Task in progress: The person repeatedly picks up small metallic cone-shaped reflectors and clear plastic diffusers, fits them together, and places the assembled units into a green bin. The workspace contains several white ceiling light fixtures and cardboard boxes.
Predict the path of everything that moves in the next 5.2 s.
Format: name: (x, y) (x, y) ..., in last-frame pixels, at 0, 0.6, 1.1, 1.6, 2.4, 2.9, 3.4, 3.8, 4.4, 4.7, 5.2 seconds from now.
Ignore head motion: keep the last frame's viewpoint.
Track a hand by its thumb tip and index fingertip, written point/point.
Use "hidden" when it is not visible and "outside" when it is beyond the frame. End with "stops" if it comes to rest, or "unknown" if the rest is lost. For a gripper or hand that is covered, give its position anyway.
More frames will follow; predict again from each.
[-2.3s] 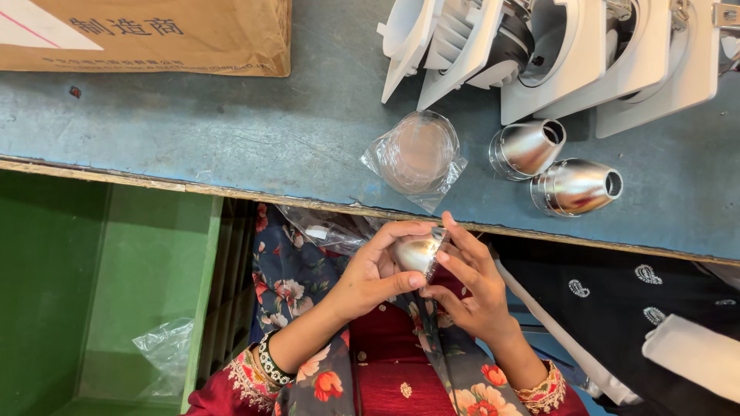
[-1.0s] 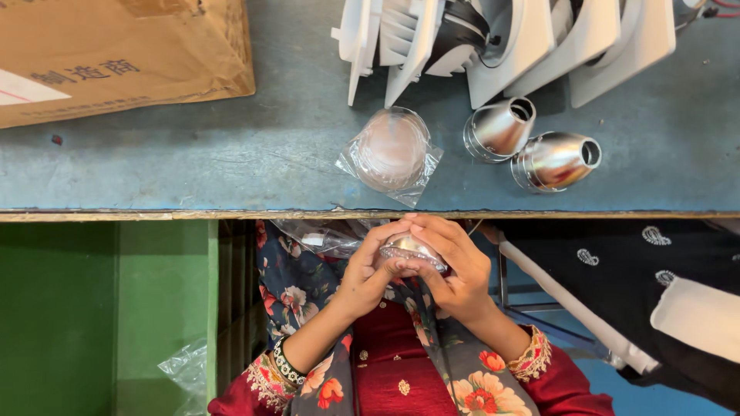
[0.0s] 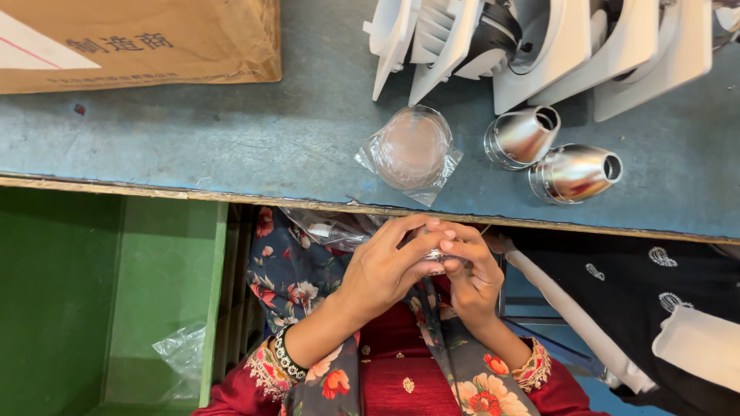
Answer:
cardboard box: (139, 42) (139, 42) (139, 42) (139, 42) (139, 42) (139, 42) (139, 42) outside (140, 80) stops
metallic cone reflector: (432, 250) (440, 261) (439, 253) (441, 273) (404, 243) (373, 241) (361, 257) (444, 244) (359, 163) (299, 220) (174, 352)
clear plastic diffuser: (434, 257) (443, 268) (445, 257) (441, 279) (404, 243) (380, 239) (364, 257) (450, 242) (359, 163) (299, 220) (176, 350)
left hand: (437, 266)/(441, 233) (440, 269)/(442, 238) (440, 273)/(443, 230) (430, 265)/(438, 242) (374, 226)/(396, 214) (228, 281)/(222, 221) outside outside outside (262, 258)/(247, 210) (171, 345)/(160, 336)
right hand: (445, 265)/(444, 246) (468, 261)/(460, 244) (469, 242)/(454, 234) (441, 269)/(453, 252) (430, 246)/(420, 214) (379, 219)/(349, 208) (367, 231)/(340, 233) (479, 227)/(448, 204) (346, 209)/(376, 116) (286, 268)/(281, 173) (341, 321)/(317, 286)

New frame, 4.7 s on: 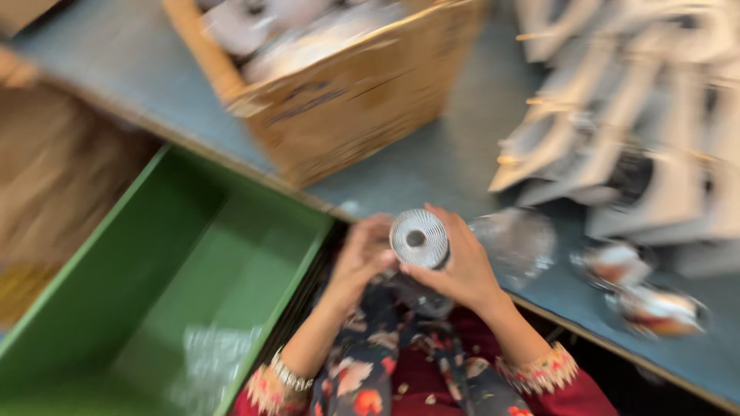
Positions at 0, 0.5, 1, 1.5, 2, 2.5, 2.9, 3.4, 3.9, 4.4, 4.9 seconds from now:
metallic cone reflector: (419, 240) (230, 317) (227, 343) hidden hidden hidden hidden hidden hidden hidden hidden
clear plastic diffuser: (419, 240) (232, 316) (228, 345) hidden hidden hidden hidden hidden hidden hidden hidden
metallic cone reflector: (661, 312) (661, 312) (661, 312) (661, 312) (661, 312) (641, 305) (645, 323) (562, 293) (557, 291) (555, 318) (558, 316)
clear plastic diffuser: hidden hidden hidden hidden (532, 234) (532, 234) (532, 234) (528, 242) (531, 240) (542, 243) (512, 285)
left hand: (391, 255)/(386, 220) (232, 309)/(227, 298) (209, 350)/(188, 339) (274, 261)/(273, 265) (511, 264)/(529, 215) (503, 250)/(533, 207) (518, 256)/(534, 211) (504, 258)/(544, 218) (503, 256)/(540, 221) (519, 234)/(528, 208) (493, 292)/(512, 245)
right hand: (403, 269)/(430, 203) (401, 339)/(392, 302) (391, 332)/(383, 306) (417, 328)/(414, 307) (653, 322)/(654, 319) (634, 302)/(692, 287) (716, 365)/(700, 308) (629, 309)/(587, 272) (626, 308)/(584, 272) (628, 320)/(568, 281) (611, 337)/(588, 283)

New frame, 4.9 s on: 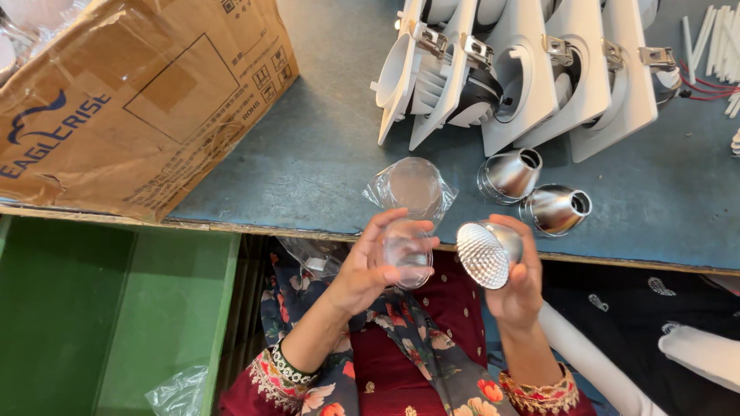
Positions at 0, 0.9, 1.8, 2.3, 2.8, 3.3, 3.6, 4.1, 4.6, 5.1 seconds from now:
metallic cone reflector: (489, 252) (478, 259) (441, 267) (440, 269) (432, 265) (436, 262) (435, 262) (439, 260) (476, 249) (485, 247)
clear plastic diffuser: (405, 259) (398, 244) (413, 264) (414, 267) (416, 262) (411, 269) (412, 265) (412, 260) (481, 248) (493, 244)
left hand: (394, 270)/(407, 208) (381, 261)/(391, 210) (420, 302)/(411, 248) (422, 307)/(414, 253) (426, 298)/(423, 252) (422, 303)/(412, 239) (427, 303)/(419, 233) (427, 303)/(419, 232) (404, 222)/(429, 172) (429, 226)/(442, 171)
right hand: (521, 271)/(494, 218) (492, 270)/(470, 225) (431, 300)/(443, 239) (430, 306)/(442, 245) (431, 300)/(440, 236) (446, 275)/(443, 232) (437, 276)/(443, 232) (437, 289)/(444, 235) (511, 259)/(481, 220) (509, 261)/(487, 225)

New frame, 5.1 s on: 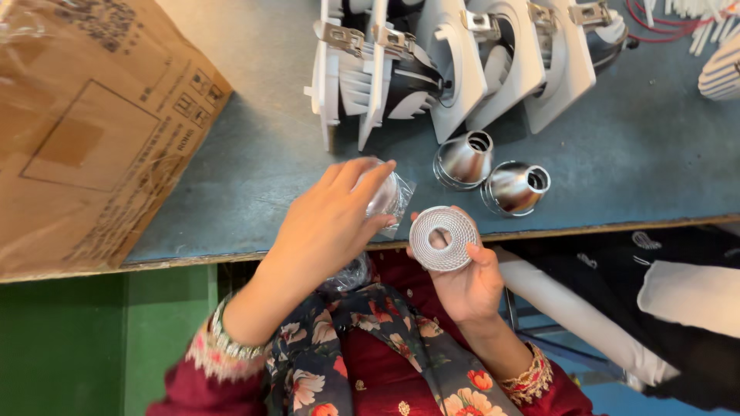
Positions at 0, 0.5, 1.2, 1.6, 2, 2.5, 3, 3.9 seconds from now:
metallic cone reflector: (444, 238) (398, 265) (396, 275) (392, 274) (358, 275) (338, 289) (200, 347) (142, 352)
clear plastic diffuser: (444, 238) (400, 271) (399, 281) (395, 282) (362, 283) (342, 296) (204, 346) (142, 353)
left hand: (385, 226)/(384, 168) (416, 276)/(410, 229) (416, 295)/(406, 252) (413, 291)/(404, 247) (405, 284)/(396, 249) (395, 278)/(383, 247) (178, 324)/(180, 331) (372, 227)/(356, 179)
right hand: (474, 246)/(451, 210) (437, 277)/(443, 233) (416, 278)/(418, 259) (417, 273)/(415, 256) (423, 278)/(422, 250) (402, 280)/(400, 253) (429, 226)/(422, 216) (504, 186)/(545, 158)

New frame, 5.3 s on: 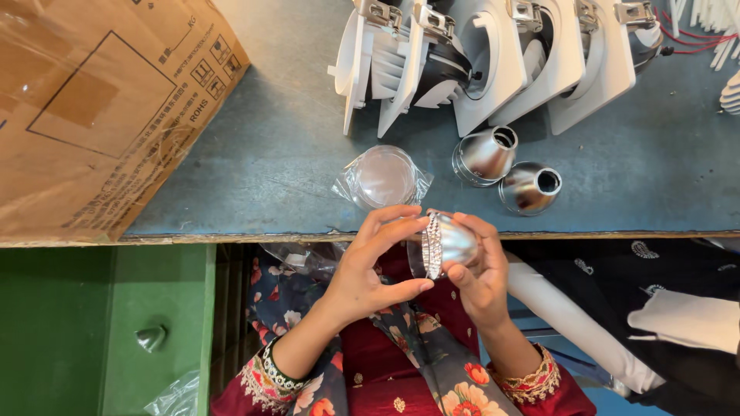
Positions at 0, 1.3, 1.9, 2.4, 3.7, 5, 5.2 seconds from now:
metallic cone reflector: (451, 245) (411, 257) (431, 268) (433, 274) (126, 288) hidden hidden
clear plastic diffuser: (421, 246) (406, 257) (432, 279) (432, 288) (127, 288) hidden hidden
left hand: (426, 285)/(423, 221) (416, 300)/(419, 245) (422, 292)/(418, 243) (416, 294)/(420, 251) (123, 278)/(109, 274) (359, 238)/(345, 190) (394, 226)/(395, 165)
right hand: (452, 272)/(460, 217) (429, 308)/(430, 237) (423, 284)/(439, 249) (428, 300)/(431, 279) (414, 275)/(412, 239) (521, 197)/(541, 195) (538, 193)/(562, 192)

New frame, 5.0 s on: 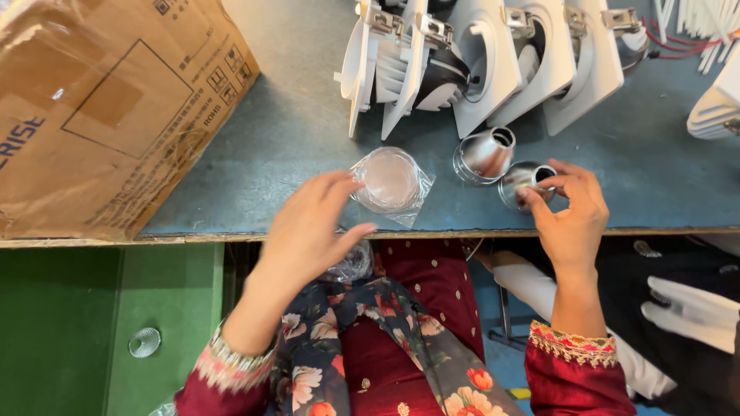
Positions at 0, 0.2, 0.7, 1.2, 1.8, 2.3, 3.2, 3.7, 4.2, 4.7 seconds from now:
metallic cone reflector: (528, 185) (541, 183) (531, 227) (502, 248) (478, 247) (446, 254) (448, 254) (431, 257) (442, 261) (439, 265)
clear plastic diffuser: (388, 178) (398, 179) (403, 181) (425, 218) (415, 265) (419, 256) (428, 257) (425, 258) (444, 273) (440, 279)
left hand: (368, 230)/(355, 184) (402, 218)/(401, 159) (400, 215)/(405, 159) (414, 243)/(416, 179) (419, 295)/(420, 228) (432, 296)/(422, 221) (435, 297)/(426, 230) (429, 286)/(435, 241) (432, 284)/(424, 231) (432, 292)/(426, 242)
right hand: (522, 189)/(542, 186) (539, 185)/(562, 183) (563, 239)/(552, 231) (533, 259)/(499, 238) (507, 239)/(479, 246) (466, 275)/(468, 260) (468, 274)/(469, 259) (445, 296)/(449, 227) (449, 276)/(451, 236) (452, 275)/(452, 262)

